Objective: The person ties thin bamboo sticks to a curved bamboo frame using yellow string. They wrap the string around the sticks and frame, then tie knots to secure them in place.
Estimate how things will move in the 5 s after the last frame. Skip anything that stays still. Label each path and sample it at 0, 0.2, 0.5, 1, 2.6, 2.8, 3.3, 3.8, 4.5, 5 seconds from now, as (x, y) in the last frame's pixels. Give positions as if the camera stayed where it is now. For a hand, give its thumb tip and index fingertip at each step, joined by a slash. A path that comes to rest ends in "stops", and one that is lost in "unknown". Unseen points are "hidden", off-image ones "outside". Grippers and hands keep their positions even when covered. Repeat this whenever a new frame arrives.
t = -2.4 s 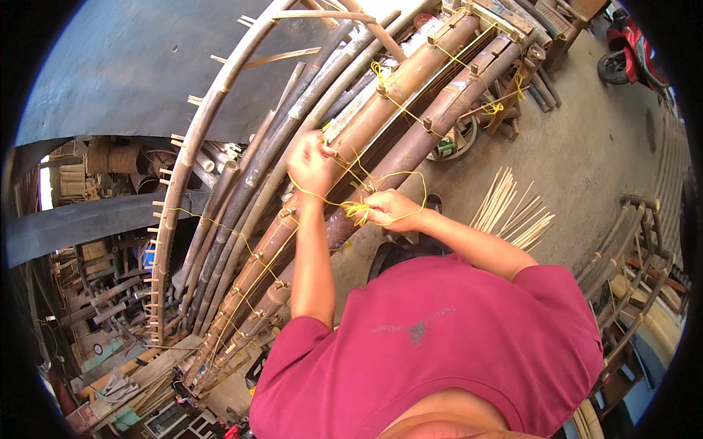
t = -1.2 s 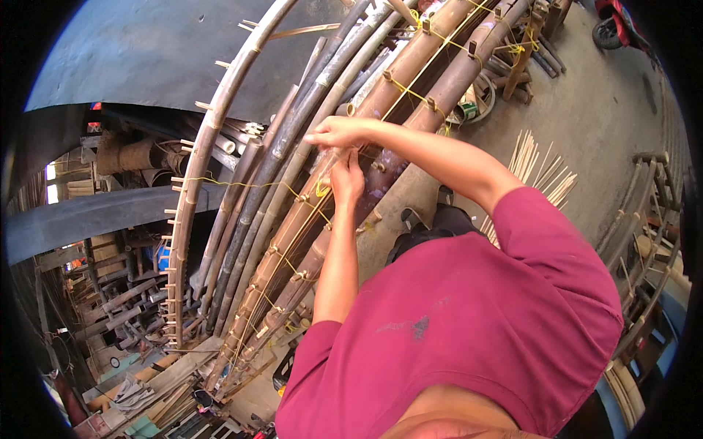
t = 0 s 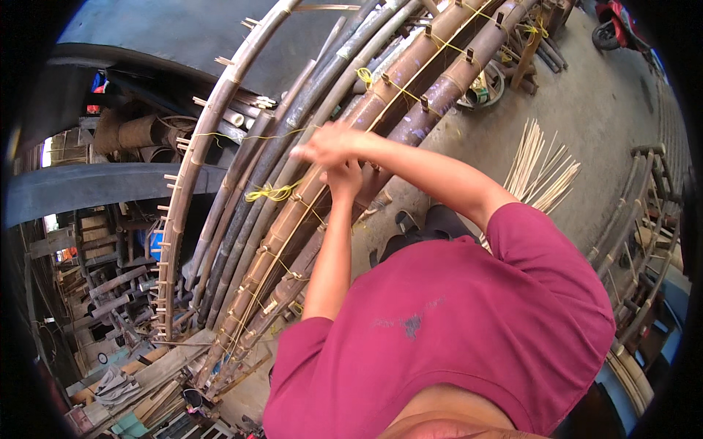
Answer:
yellow string: (299, 181) (306, 129) (363, 156) (314, 208) (308, 215) stops
yellow string: (311, 211) (311, 211) (311, 211) hidden (278, 262) (257, 289) (263, 273) (275, 265) stops
yellow string: (280, 261) (280, 261) (280, 261) (280, 261) (280, 261) (280, 261) (280, 261) (286, 259) (295, 254) (238, 295)
left hand: (356, 151)/(352, 148) (352, 153)/(351, 149) (338, 135)/(343, 136) (292, 148)/(290, 145) (259, 228)/(256, 220) (290, 255)/(278, 244) (274, 254)/(279, 248) (255, 207)/(258, 205) (265, 287)/(261, 280) (260, 288)/(257, 278)
right hand: (301, 149)/(319, 148) (316, 147)/(329, 153) (379, 206)/(393, 210) (394, 215)/(379, 228) (320, 291)/(313, 284) (262, 274)/(261, 271) (267, 288)/(284, 285) (360, 244)/(351, 246) (289, 305)/(282, 305) (218, 325)/(231, 313)

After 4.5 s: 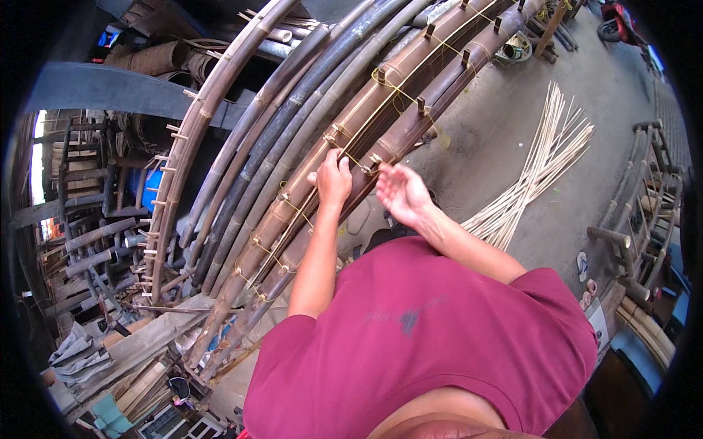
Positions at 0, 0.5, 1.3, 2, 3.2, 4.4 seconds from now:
yellow string: (354, 159) (284, 191) (348, 153) stops
yellow string: (297, 211) (297, 211) (299, 208) (301, 206) (307, 200) (302, 210)
left hand: (346, 159)/(339, 151) (340, 157)/(334, 147) (295, 106)/(299, 106) (317, 206)/(311, 195) (252, 190)/(253, 193) (244, 227)/(255, 228)
right hand: (395, 166)/(382, 168) (274, 197)/(293, 188) (381, 223)/(395, 219) (307, 212)/(300, 215) (440, 214)/(416, 213) (291, 298)/(310, 296)

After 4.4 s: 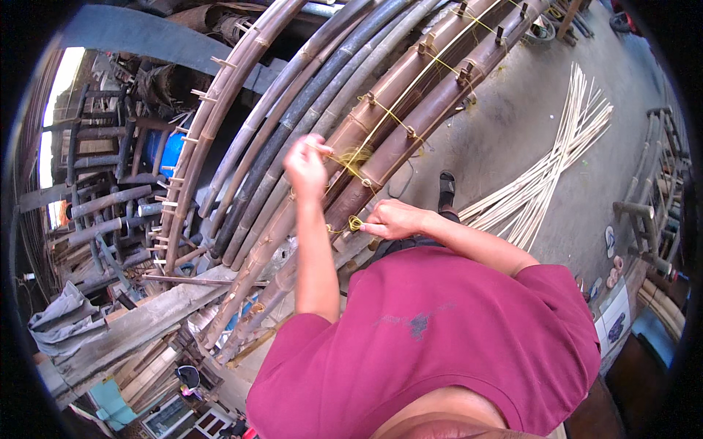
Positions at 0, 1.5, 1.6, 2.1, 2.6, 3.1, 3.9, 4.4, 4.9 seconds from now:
thin bamboo stick: hidden hidden hidden hidden hidden hidden (543, 186) (646, 108) outside
yellow string: (333, 230) (315, 211) (309, 207) (291, 211) (400, 115) hidden hidden hidden hidden
left hand: (312, 138)/(323, 141) (280, 183)/(290, 183) (263, 157)/(270, 154) (154, 188)/(145, 184) outside (522, 125)/(520, 125) (524, 151)/(521, 143) (568, 123)/(561, 114) (537, 8)/(534, 16)
right hand: (365, 229)/(385, 228) (329, 262)/(344, 258) (335, 263)/(348, 256) (414, 194)/(407, 202) (514, 137)/(507, 139) (546, 173)/(541, 176) (543, 184)/(545, 187) (638, 114)/(639, 112) outside

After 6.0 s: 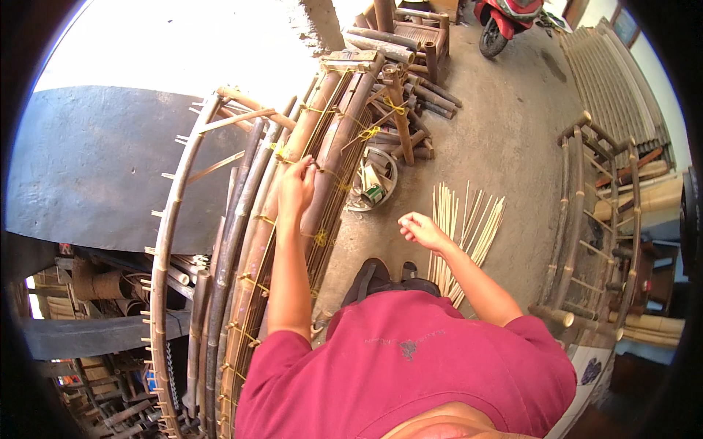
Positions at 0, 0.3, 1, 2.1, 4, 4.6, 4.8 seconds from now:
thin bamboo stick: (294, 198) (296, 136) (287, 85) (311, 48) (311, 48) (278, 193) (273, 212)
yellow string: (321, 111) (321, 111) (324, 124) (327, 132) (321, 114) stops
yellow string: (324, 171) (324, 171) (324, 171) (324, 171) hidden (276, 179) (292, 159)
left hand: (313, 167)/(308, 155) (310, 139)/(302, 141) (320, 125)/(319, 129) (310, 113)/(316, 116) (281, 97)/(277, 103) (299, 172)/(300, 174) (296, 178)/(298, 179)
right hand: (404, 221)/(401, 225) (352, 130)/(350, 132) (353, 129)/(353, 141) (359, 152)/(375, 153) (365, 146)/(363, 146) (262, 172)/(270, 166) (303, 190)/(318, 186)

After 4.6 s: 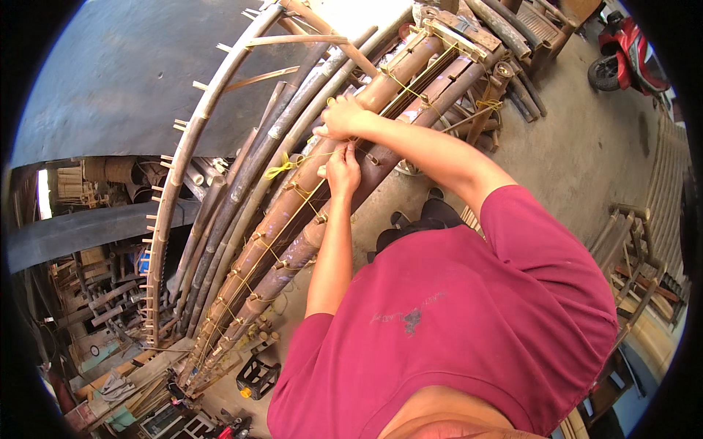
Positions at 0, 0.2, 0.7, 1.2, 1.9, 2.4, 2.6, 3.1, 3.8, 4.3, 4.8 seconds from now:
thin bamboo stick: (316, 192) (305, 203) (324, 179) (273, 251) (274, 251) (300, 213) (300, 213) (256, 275) (266, 259) (250, 281) (235, 305)
yellow string: (319, 156) (345, 156) (348, 158) (347, 149) stops
yellow string: (306, 201) (306, 201) (306, 201) (298, 219) (290, 220) (298, 216) (268, 258) stops
yellow string: (269, 248) (269, 248) (269, 248) (269, 248) (269, 248) (275, 250) (277, 251) (235, 275) (270, 260) (249, 290) (234, 315)
left hand: (349, 148)/(349, 147) (343, 155)/(345, 153) (314, 115)/(314, 116) (317, 202)/(312, 198) (305, 205)/(308, 201) (275, 162)/(275, 161) (259, 190)/(258, 186) (277, 244)/(276, 234) (244, 207)/(249, 207) (257, 281)/(253, 275) (252, 279)/(256, 275)
right hand: (305, 141)/(317, 131) (347, 191)/(365, 188) (374, 224)/(373, 217) (274, 236)/(279, 238) (296, 250)/(308, 250) (487, 224)/(477, 232) (404, 253)/(390, 253) (234, 250)/(247, 244) (293, 297)/(305, 292) (264, 293)/(260, 298) (236, 309)/(248, 308)

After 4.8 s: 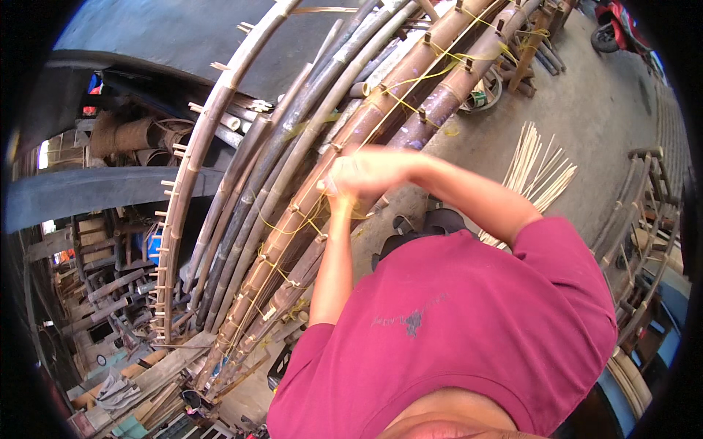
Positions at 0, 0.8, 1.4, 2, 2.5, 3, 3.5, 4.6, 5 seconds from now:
thin bamboo stick: (316, 204) (327, 189) (286, 247) (300, 233) (300, 233) (300, 233) (292, 242) (285, 248) (285, 248)
yellow string: (351, 176) (355, 160) stops
yellow string: (275, 268) (275, 268) (275, 268) (275, 268) (283, 270) (279, 269) (287, 266) (281, 273) (286, 258)
left hand: (350, 161)/(352, 161) (237, 147)/(241, 146) (312, 211)/(308, 201) (293, 199)/(300, 197) (256, 224)/(255, 228) (259, 251)/(262, 251) (284, 258)/(280, 253) (268, 254)/(274, 252) (256, 220)/(259, 220)
right hand: (337, 188)/(352, 192) (417, 187)/(404, 190) (267, 240)/(278, 237) (339, 275)/(352, 273) (350, 267)/(357, 260) (325, 308)/(327, 296) (311, 268)/(305, 271) (306, 309)/(319, 307) (360, 295)/(363, 289)

